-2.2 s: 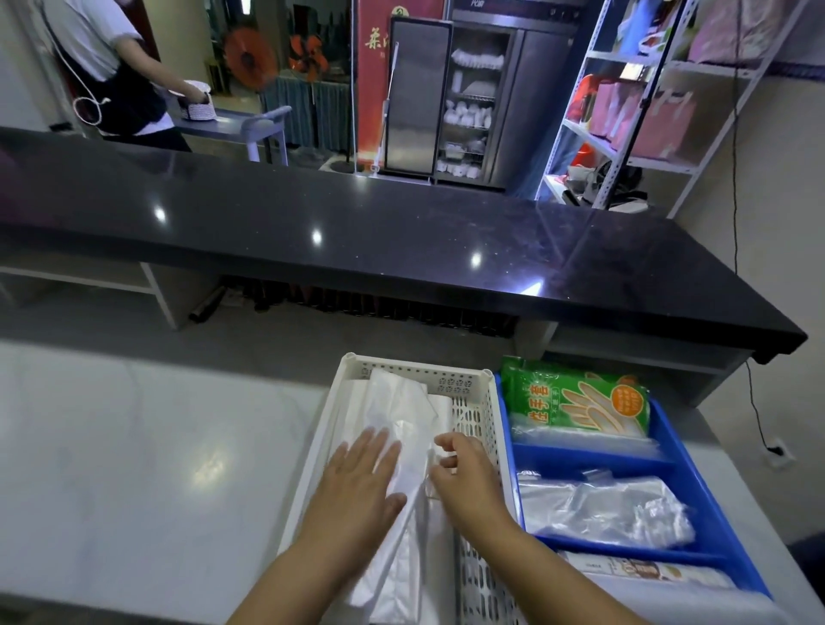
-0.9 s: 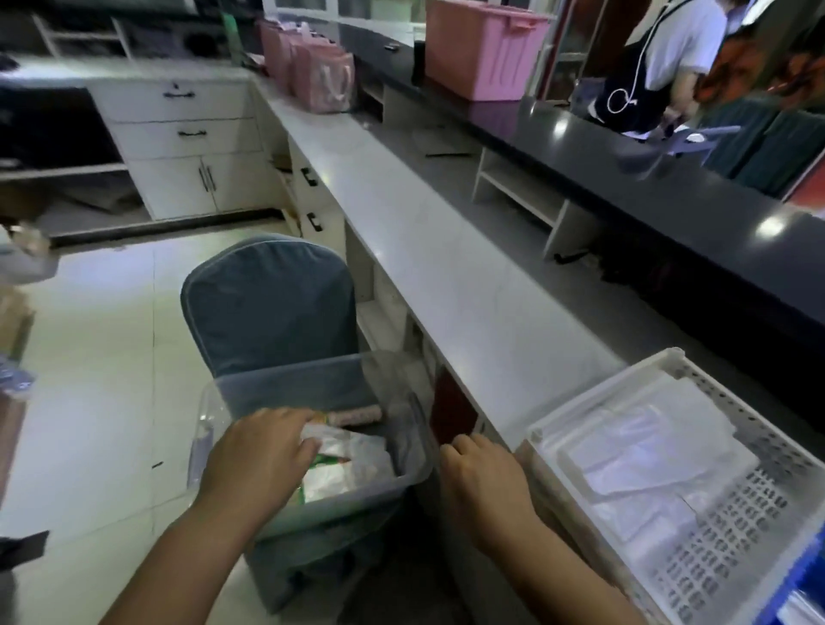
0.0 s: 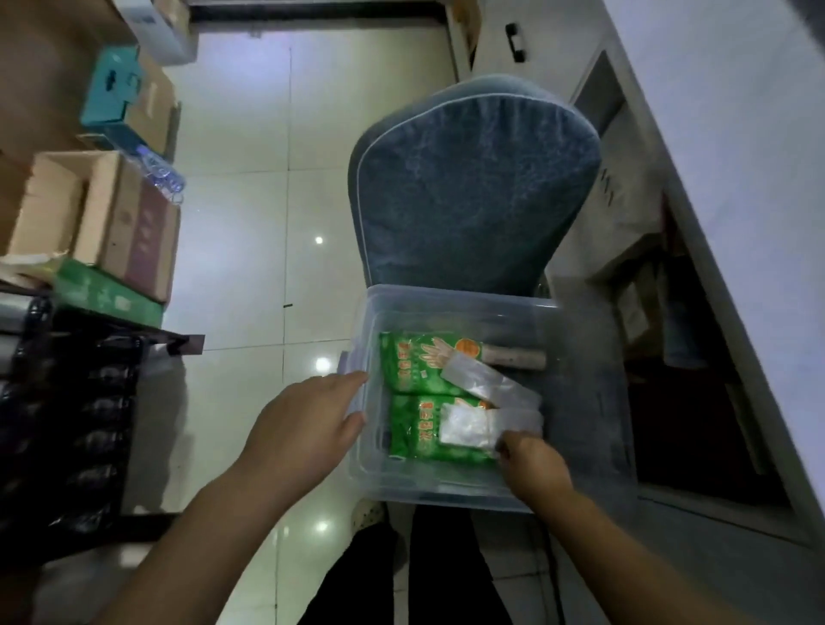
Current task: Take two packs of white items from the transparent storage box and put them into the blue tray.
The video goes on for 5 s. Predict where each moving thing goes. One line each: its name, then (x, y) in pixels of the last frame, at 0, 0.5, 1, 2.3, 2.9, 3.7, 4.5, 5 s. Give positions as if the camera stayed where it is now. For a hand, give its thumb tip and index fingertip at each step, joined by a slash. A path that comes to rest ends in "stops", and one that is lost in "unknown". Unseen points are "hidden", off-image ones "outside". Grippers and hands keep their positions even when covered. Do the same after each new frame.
white folded pack of plastic bags: (490, 427) (480, 423) (466, 424) (409, 377) (417, 353) (542, 494) outside hidden
narrow translucent pack of plastic bags: (491, 383) (491, 383) (491, 383) (468, 384) (449, 338) (584, 512) hidden hidden
left hand: (365, 407)/(371, 364) (436, 402)/(434, 378) (451, 410)/(447, 387) (398, 352)/(402, 368) (404, 291)/(422, 307) (643, 445)/(619, 421) unknown
right hand: (500, 454)/(498, 449) (484, 426)/(479, 400) (468, 418)/(473, 418) (479, 384)/(480, 387) (458, 309)/(456, 313) (612, 498)/(671, 442) unknown

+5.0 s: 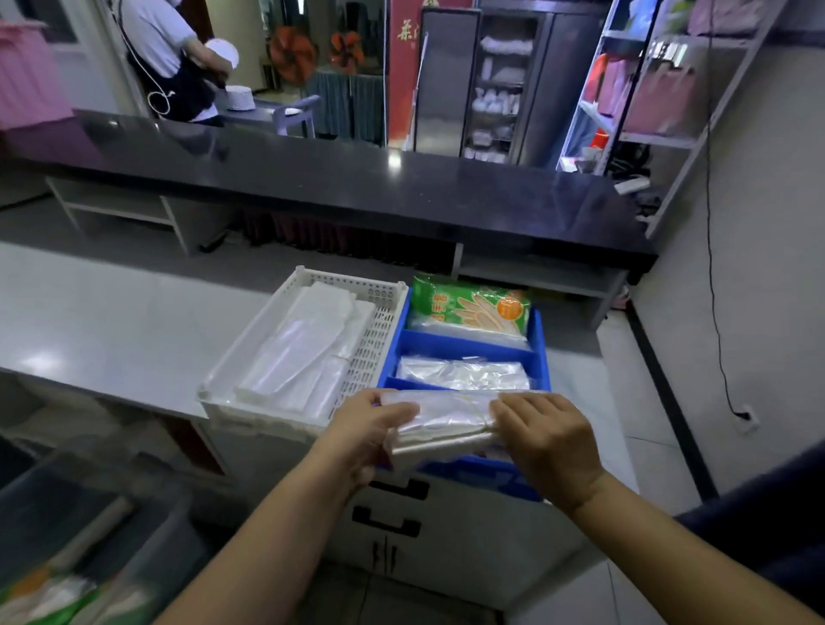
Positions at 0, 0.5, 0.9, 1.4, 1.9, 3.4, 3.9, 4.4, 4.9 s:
white folded pack of plastic bags: (442, 442) (511, 412) (497, 372) (543, 315) (540, 299) (456, 358) (469, 356) (466, 369) (465, 366)
narrow translucent pack of plastic bags: (445, 416) (516, 400) (498, 358) (541, 303) (540, 287) hidden hidden hidden hidden
left hand: (415, 412)/(409, 405) (477, 383)/(494, 342) (458, 330)/(468, 289) (459, 373)/(464, 356) (465, 374)/(466, 359) (458, 370)/(468, 358) (453, 362)/(458, 321) (441, 367)/(442, 346) (442, 357)/(443, 339)
right hand: (476, 432)/(499, 408) (516, 403)/(509, 368) (493, 373)/(489, 360) (535, 313)/(534, 300) (538, 299)/(539, 292) (462, 361)/(462, 351) (470, 355)/(471, 334) (486, 378)/(482, 355) (490, 377)/(485, 354)

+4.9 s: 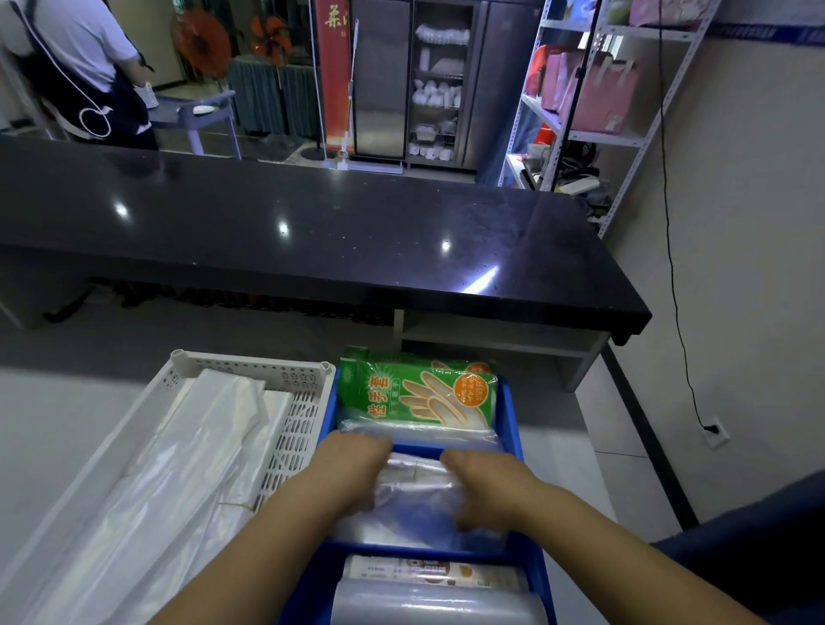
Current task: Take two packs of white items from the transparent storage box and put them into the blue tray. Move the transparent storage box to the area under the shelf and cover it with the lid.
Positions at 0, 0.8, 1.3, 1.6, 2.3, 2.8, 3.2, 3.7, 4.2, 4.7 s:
white folded pack of plastic bags: (416, 487) (415, 484) (406, 480) (424, 466) stops
crinkled clear plastic bags: (412, 528) (412, 528) (412, 528) (398, 512) (419, 497) stops
left hand: (381, 489)/(382, 456) (385, 527)/(397, 477) (370, 491)/(383, 460) (363, 525)/(367, 531) outside unknown
right hand: (451, 520)/(442, 476) (451, 503)/(443, 455) (458, 495)/(453, 472) (451, 529)/(441, 531) outside outside outside outside outside outside

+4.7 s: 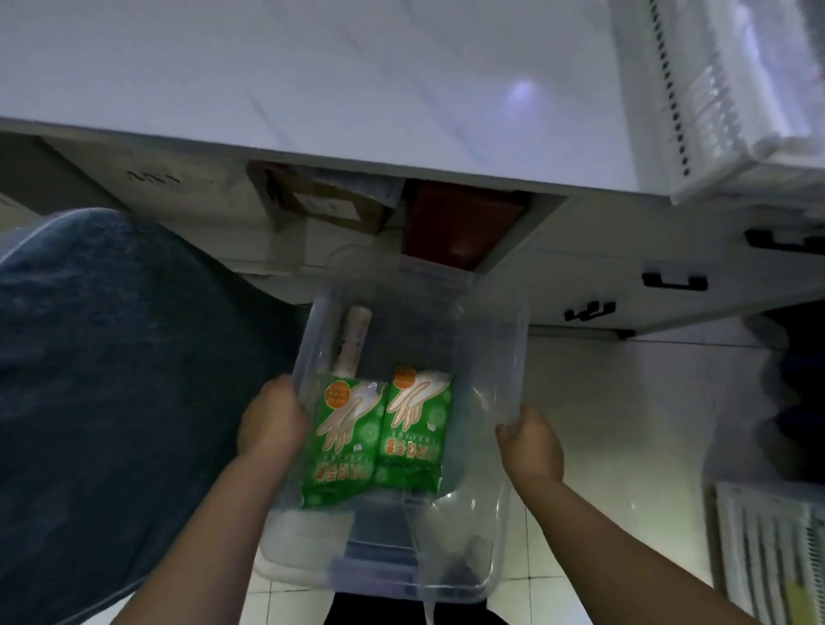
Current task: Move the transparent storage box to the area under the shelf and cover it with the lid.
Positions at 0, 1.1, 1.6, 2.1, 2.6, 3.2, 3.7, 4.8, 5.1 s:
transparent storage box: (400, 425) (776, 595) outside outside outside outside outside outside outside
left hand: (295, 401)/(293, 397) outside outside outside outside outside outside outside outside
right hand: (501, 427)/(513, 411) outside outside outside outside outside outside outside outside

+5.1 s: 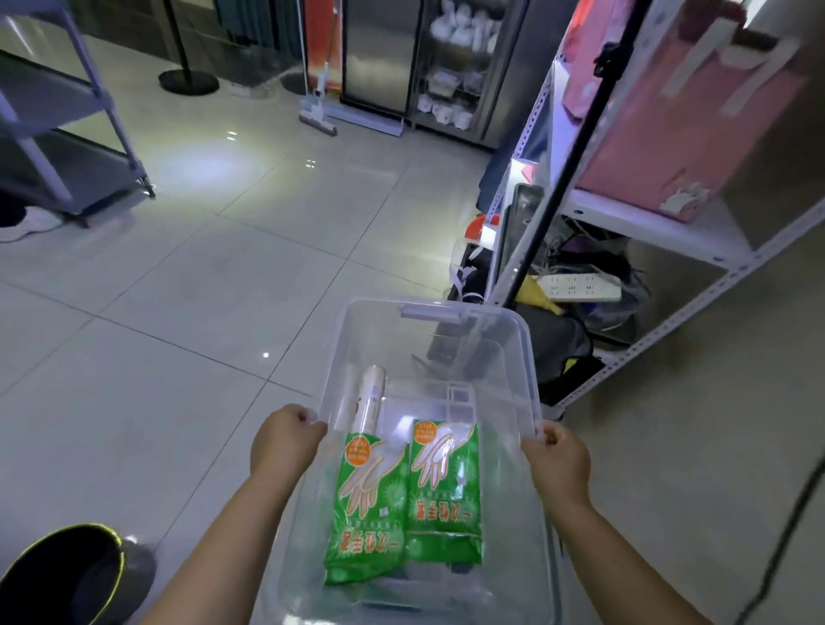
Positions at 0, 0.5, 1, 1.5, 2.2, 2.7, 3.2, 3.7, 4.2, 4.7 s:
transparent storage box: (423, 470) (331, 321) (262, 218) (331, 181) (394, 143) (402, 162) (407, 217) (410, 231) (420, 226) (420, 226)
transparent box lid: hidden hidden (463, 229) (463, 229) (463, 229) (463, 229) (463, 229) (463, 229) (462, 246) (451, 232)
left hand: (315, 428)/(313, 433) (232, 307)/(230, 307) (183, 186)/(183, 187) (279, 147)/(276, 150) (364, 116)/(362, 118) (380, 146)/(380, 147) (383, 202)/(382, 200) (388, 217)/(386, 217) (399, 217)/(404, 212) (435, 225)/(438, 225)
right hand: (525, 442)/(528, 444) (410, 288)/(408, 289) (338, 203)/(342, 205) (389, 176)/(390, 177) (437, 149)/(441, 155) (433, 174)/(436, 172) (432, 228)/(435, 228) (438, 239)/(443, 241) (448, 245)/(457, 244) (418, 241)/(420, 238)

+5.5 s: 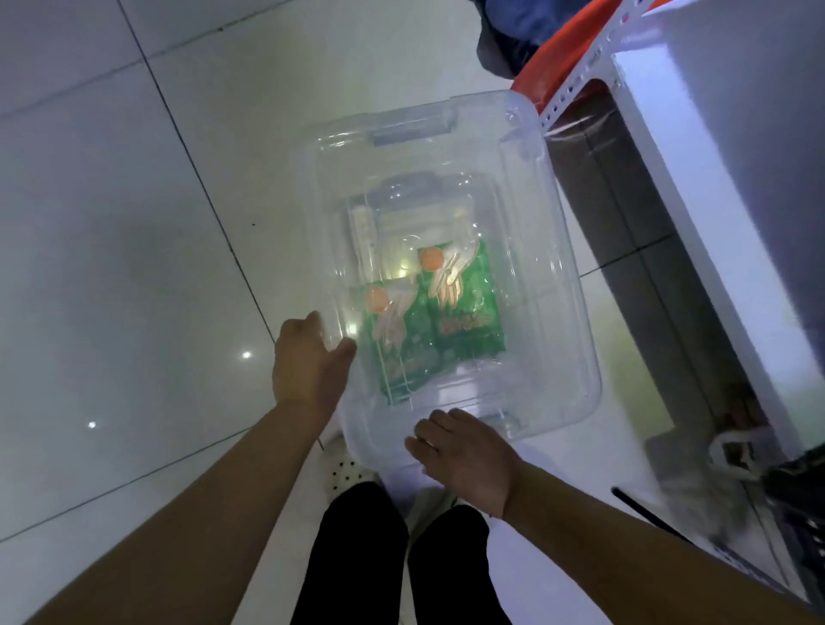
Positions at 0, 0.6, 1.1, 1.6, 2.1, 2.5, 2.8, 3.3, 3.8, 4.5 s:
transparent storage box: (432, 296) (432, 296) (432, 296) (432, 296) (432, 296) (432, 296) (432, 296) (432, 296) (455, 278) (594, 363)
transparent box lid: (451, 277) (442, 277) (457, 254) (457, 255) (462, 267) (481, 282) (480, 280) (482, 278) (447, 281) (558, 346)
left hand: (346, 338)/(326, 339) (350, 333)/(347, 355) (414, 351)/(423, 372) (471, 382)/(471, 320) (467, 355)/(465, 307) (376, 152)/(332, 118) (387, 156)/(368, 148) (371, 148)/(359, 123) (404, 330)/(357, 321) (418, 347)/(388, 302)
right hand: (430, 459)/(419, 450) (578, 350)/(587, 352) (588, 348)/(622, 366) (566, 375)/(577, 395) (552, 355)/(583, 330) (433, 264)/(438, 213) (430, 264)/(437, 213) (431, 263)/(437, 211) (593, 249)/(613, 221) outside

